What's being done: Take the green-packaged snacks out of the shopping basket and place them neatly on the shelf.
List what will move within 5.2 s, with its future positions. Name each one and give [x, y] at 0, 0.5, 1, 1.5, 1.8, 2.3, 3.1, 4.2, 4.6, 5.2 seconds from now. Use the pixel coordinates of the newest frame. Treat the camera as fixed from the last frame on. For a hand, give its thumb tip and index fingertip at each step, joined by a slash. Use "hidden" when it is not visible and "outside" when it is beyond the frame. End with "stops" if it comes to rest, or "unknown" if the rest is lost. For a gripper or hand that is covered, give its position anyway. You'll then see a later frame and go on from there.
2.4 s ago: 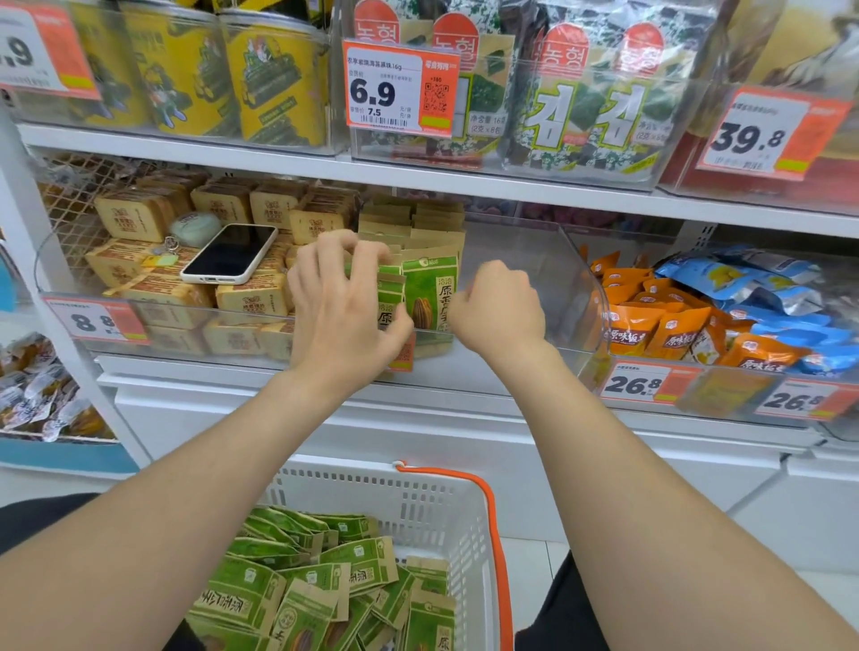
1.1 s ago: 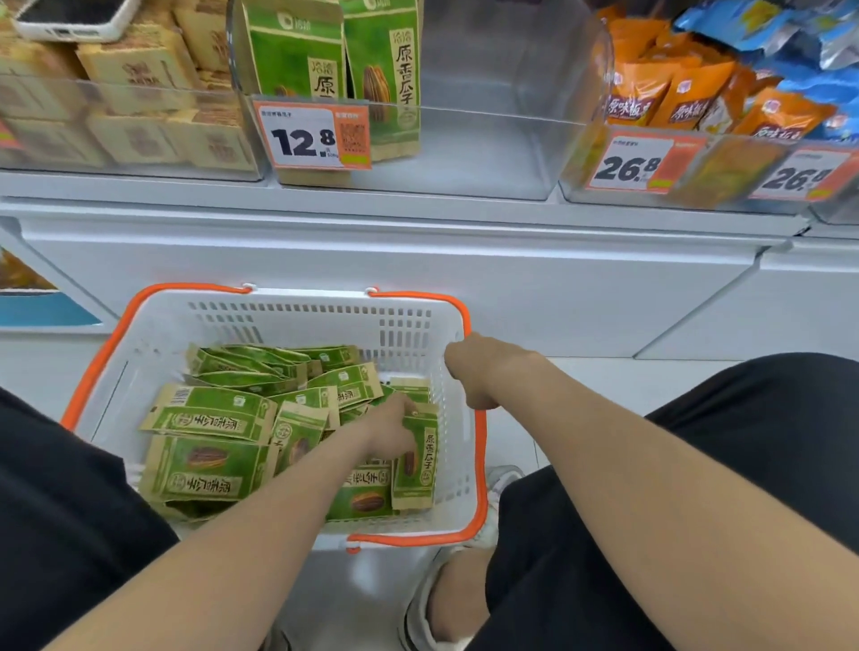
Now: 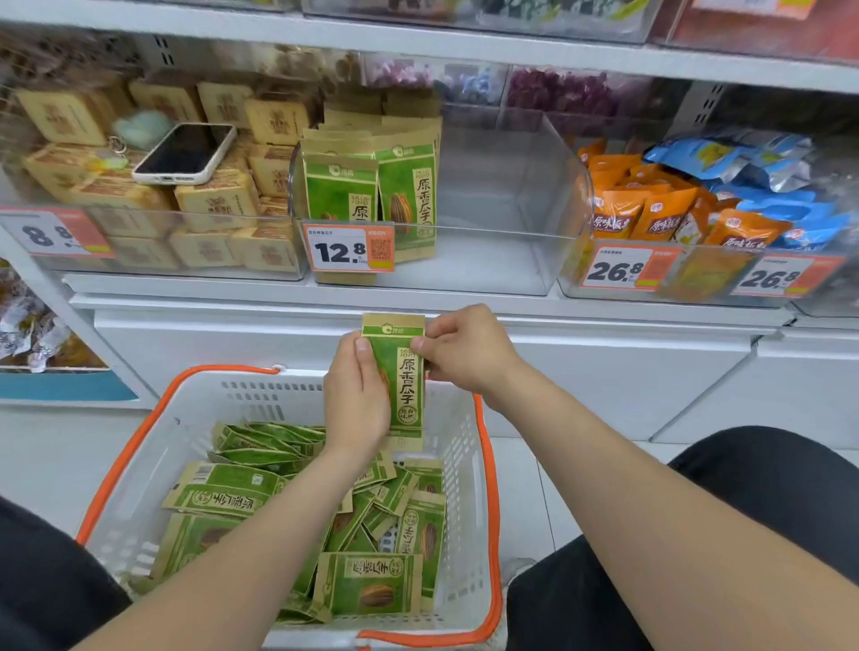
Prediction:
green sunflower seed packet: [396, 378] [430, 125] [409, 205] [406, 209] [410, 202] [408, 209] stops
green sunflower seed packet: [309, 520] [309, 520] [309, 520] [309, 520] [309, 520] [309, 520] [309, 520] [385, 431] [396, 357] [384, 235]
left hand: [359, 338]/[379, 353] [376, 226]/[369, 188] [377, 215]/[349, 129] [379, 203]/[347, 135] [378, 205]/[347, 139] [373, 209]/[333, 128] [350, 440]/[363, 438] [367, 372]/[361, 390] [330, 335]/[342, 336] [330, 215]/[344, 245]
right hand: [413, 345]/[419, 355] [478, 102]/[466, 99] [447, 172]/[443, 188] [383, 213]/[419, 192] [387, 212]/[435, 179] [393, 208]/[417, 212] [398, 393]/[403, 399] [412, 423]/[421, 388] [405, 345]/[400, 326] [367, 246]/[388, 213]

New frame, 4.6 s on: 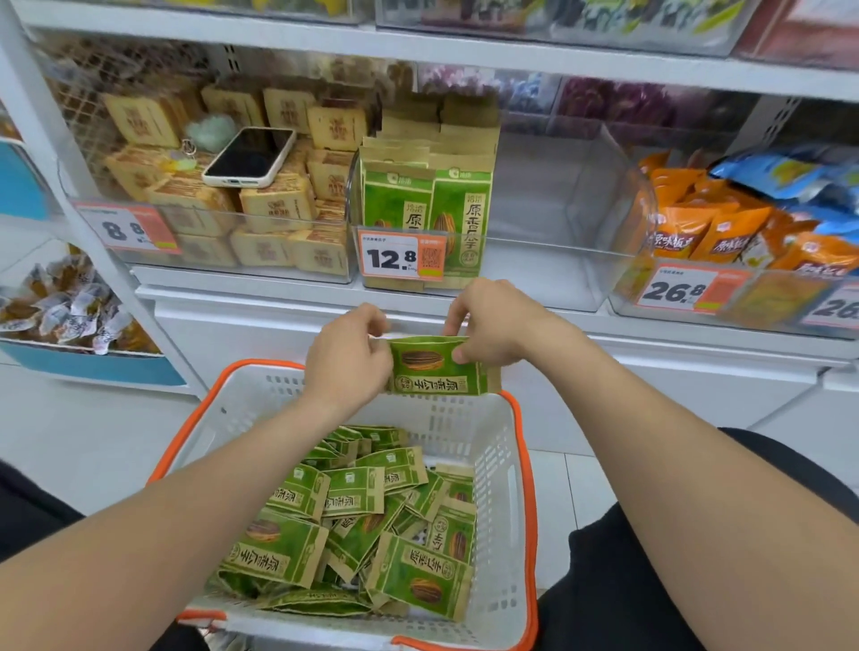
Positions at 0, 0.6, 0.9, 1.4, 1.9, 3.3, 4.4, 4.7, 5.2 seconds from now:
green sunflower seed packet: [438, 365] [437, 245] [502, 149] [467, 224] [462, 225] [464, 215] stops
green sunflower seed packet: [352, 491] [352, 491] [352, 491] [352, 491] [352, 491] hidden [451, 301] [457, 268] [481, 220]
left hand: [376, 340]/[386, 342] [388, 225]/[400, 254] [395, 225]/[398, 180] [415, 254]/[420, 170] [400, 250]/[409, 219] [362, 492]/[384, 482] [408, 275]/[426, 288] [424, 220]/[426, 247] [455, 172]/[455, 169]
right hand: [449, 355]/[445, 335] [423, 257]/[444, 224] [501, 170]/[536, 124] [488, 217]/[502, 241] [486, 226]/[485, 213] [416, 437]/[410, 441] [430, 288]/[432, 312] [449, 229]/[456, 214] [466, 216]/[518, 136]

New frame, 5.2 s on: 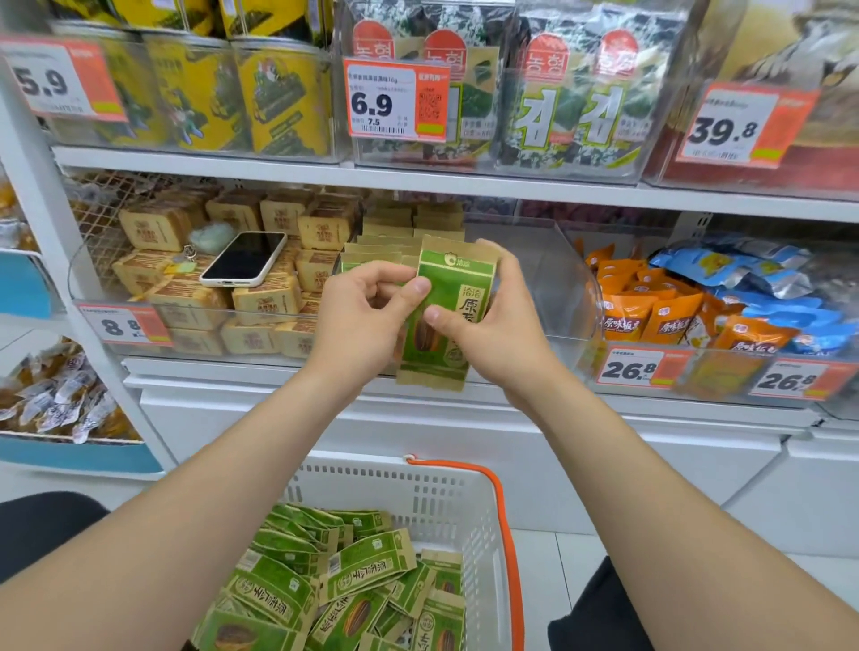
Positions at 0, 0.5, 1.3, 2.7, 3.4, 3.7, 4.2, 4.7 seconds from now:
green sunflower seed packet: [448, 313] [468, 256] [442, 316] [428, 314] stops
left hand: [420, 278]/[420, 275] [419, 302]/[415, 257] [398, 263]/[414, 248] [355, 317]/[367, 253] [342, 306]/[368, 275] [382, 298]/[380, 236] [388, 312]/[395, 295] [366, 537]/[386, 532]
right hand: [431, 314]/[473, 247] [461, 262]/[470, 225] [444, 313]/[458, 307] [418, 316]/[452, 220] [428, 315]/[444, 269] [425, 297]/[464, 251] [453, 305]/[454, 277] [422, 515]/[421, 512]

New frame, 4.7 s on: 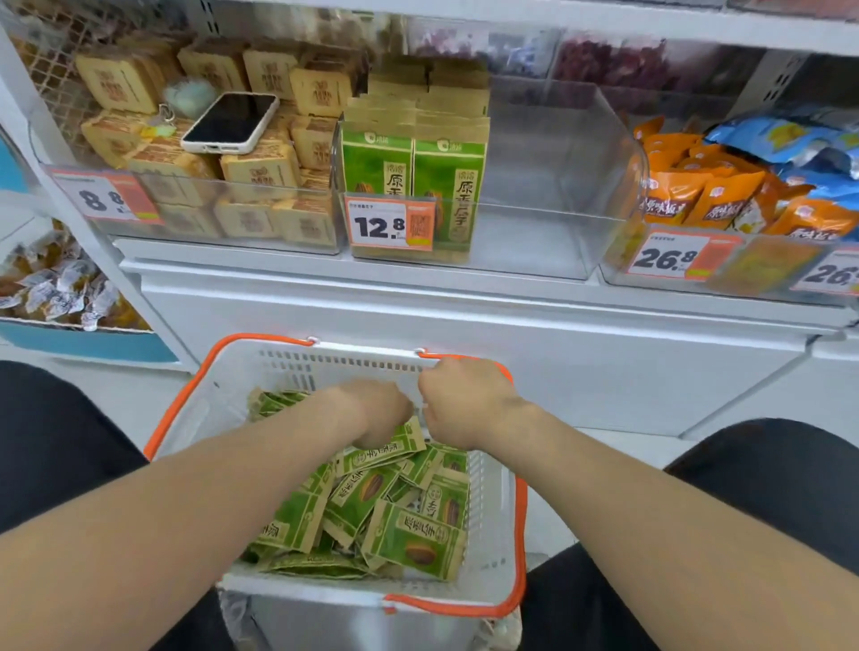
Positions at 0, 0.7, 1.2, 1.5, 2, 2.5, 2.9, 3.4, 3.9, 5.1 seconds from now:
green sunflower seed packet: [416, 541] [416, 541] [419, 513] [439, 466] [477, 352] [467, 292] [492, 176] [538, 109] [532, 132] [508, 118]
left hand: [378, 420]/[397, 417] [375, 531]/[407, 493] [408, 493]/[407, 496] [445, 423]/[423, 437] [435, 306]/[438, 326] [431, 226]/[403, 278] [443, 109]/[436, 189] [452, 62]/[451, 104] [495, 183]/[446, 118] [490, 173]/[450, 122]
right hand: [434, 399]/[433, 397] [437, 456]/[433, 457] [453, 450]/[443, 451] [480, 444]/[472, 431] [423, 367]/[469, 310] [416, 299]/[456, 252] [402, 179]/[489, 155] [489, 109]/[553, 117] [512, 87]/[553, 121] [512, 131]/[545, 115]

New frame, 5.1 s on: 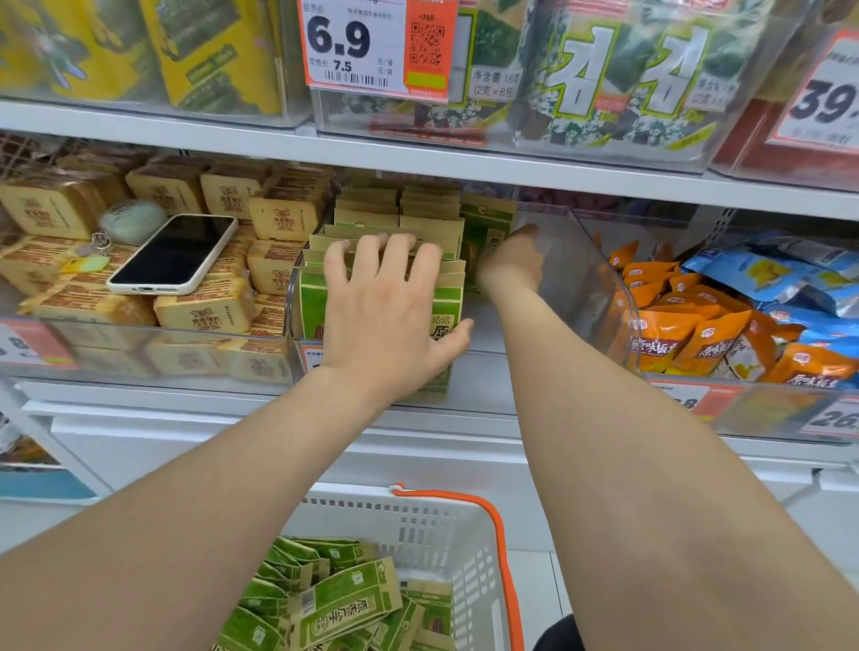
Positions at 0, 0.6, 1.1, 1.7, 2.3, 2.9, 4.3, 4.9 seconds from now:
green sunflower seed packet: [248, 635] [248, 635] [248, 635] [248, 635] [248, 635] outside [453, 301] [493, 268]
left hand: [468, 319]/[422, 262] [473, 323]/[426, 260] [473, 332]/[430, 242] [418, 471]/[416, 438] outside outside [446, 314]/[465, 315] [463, 245]/[445, 271]
right hand: [487, 252]/[520, 237] [464, 291]/[476, 240] [476, 293]/[476, 289] [475, 378]/[478, 377] [381, 647]/outside [332, 634]/[322, 643] [519, 319]/[507, 331] [532, 260]/[526, 277]

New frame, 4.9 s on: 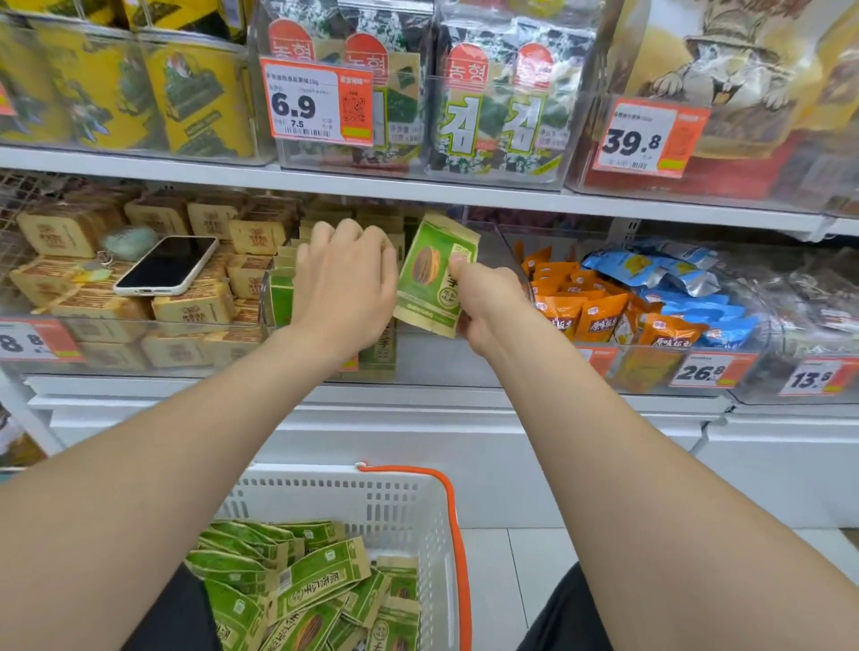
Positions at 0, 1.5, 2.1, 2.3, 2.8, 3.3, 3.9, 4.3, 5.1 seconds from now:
green sunflower seed packet: [436, 274] [430, 252] stops
green sunflower seed packet: [303, 630] [303, 630] [303, 630] [303, 630] [303, 630] [308, 646] outside [340, 649] [422, 460]
left hand: [388, 244]/[379, 265] [404, 297]/[372, 265] [391, 310]/[375, 256] [387, 319]/[375, 303] [362, 528]/[359, 522] outside/[309, 644] outside/[298, 605] outside [387, 476]/[376, 396]
right hand: [447, 257]/[448, 272] [442, 262]/[446, 255] [438, 286]/[436, 277] [426, 302]/[421, 296] [423, 525]/[407, 524] [423, 596]/[411, 599] [392, 566]/[373, 567] [407, 560]/[383, 556] [403, 424]/[414, 437]

